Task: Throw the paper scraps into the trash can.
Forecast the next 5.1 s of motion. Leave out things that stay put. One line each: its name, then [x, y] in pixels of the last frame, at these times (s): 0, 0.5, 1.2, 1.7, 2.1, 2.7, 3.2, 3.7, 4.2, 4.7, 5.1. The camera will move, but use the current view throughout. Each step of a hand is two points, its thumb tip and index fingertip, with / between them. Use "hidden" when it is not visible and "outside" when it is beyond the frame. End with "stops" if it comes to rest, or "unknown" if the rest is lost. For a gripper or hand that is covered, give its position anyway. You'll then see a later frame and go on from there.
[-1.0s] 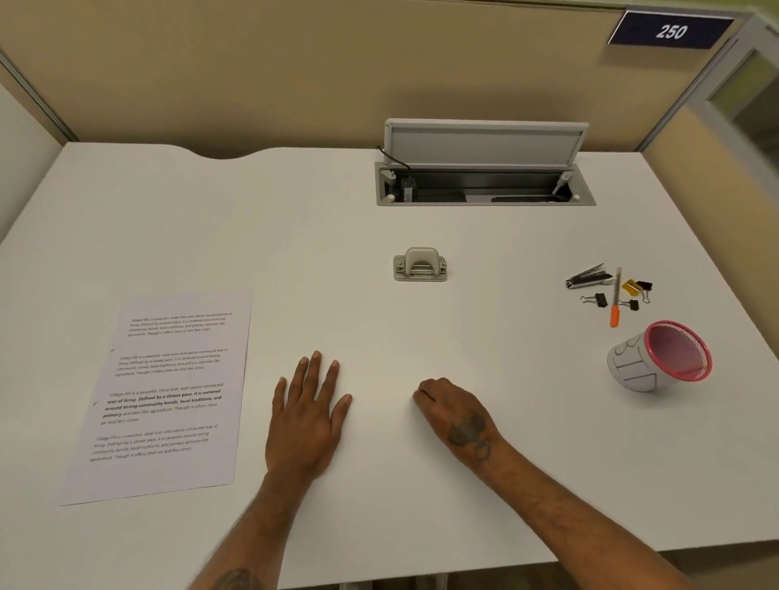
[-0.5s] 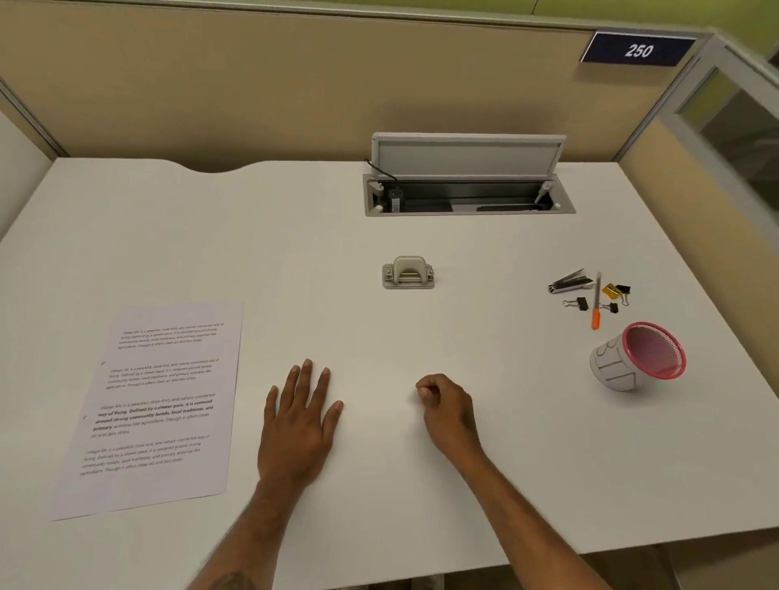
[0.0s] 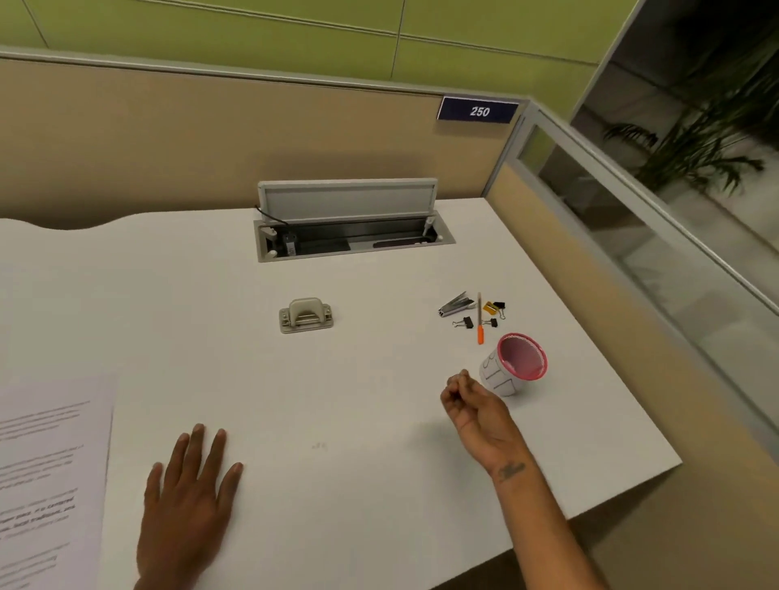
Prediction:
tiny paper scraps: [463, 375] [529, 343] [526, 343] hidden hidden hidden hidden hidden hidden hidden hidden
tiny paper scraps: [319, 445] [319, 445] [319, 445] [319, 445] [319, 445] [315, 444] [312, 444] [309, 450] [376, 398] [533, 338] [531, 337]
right hand: [457, 380]/[458, 377] [540, 345]/[533, 343] [532, 347]/[532, 342] [532, 354]/[542, 352] [421, 392]/[439, 374] [288, 471]/[327, 433] [310, 451]/[314, 447] [319, 449]/[310, 448] [372, 399]/[364, 404] [541, 344]/[527, 346] [538, 340]/[532, 338]

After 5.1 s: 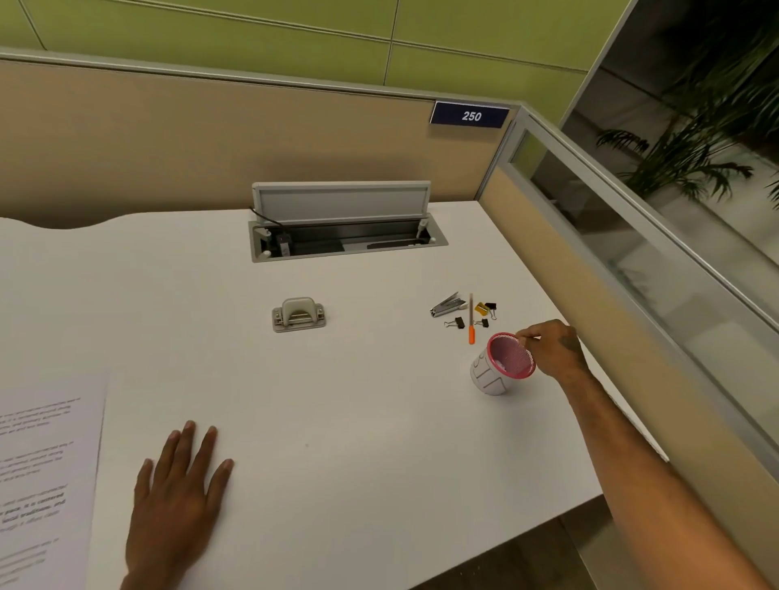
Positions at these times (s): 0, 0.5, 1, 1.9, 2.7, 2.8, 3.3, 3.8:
single tiny paper scrap: [307, 445] [307, 445] [306, 446] [305, 447] [478, 348] [505, 342] [521, 340] [517, 340]
right hand: [526, 339]/[521, 337] [527, 342]/[520, 343] [401, 398]/[401, 395] [314, 443]/[312, 453] [479, 355]/[475, 350] [510, 344]/[504, 339] [526, 347]/[522, 344] [525, 347]/[528, 343]

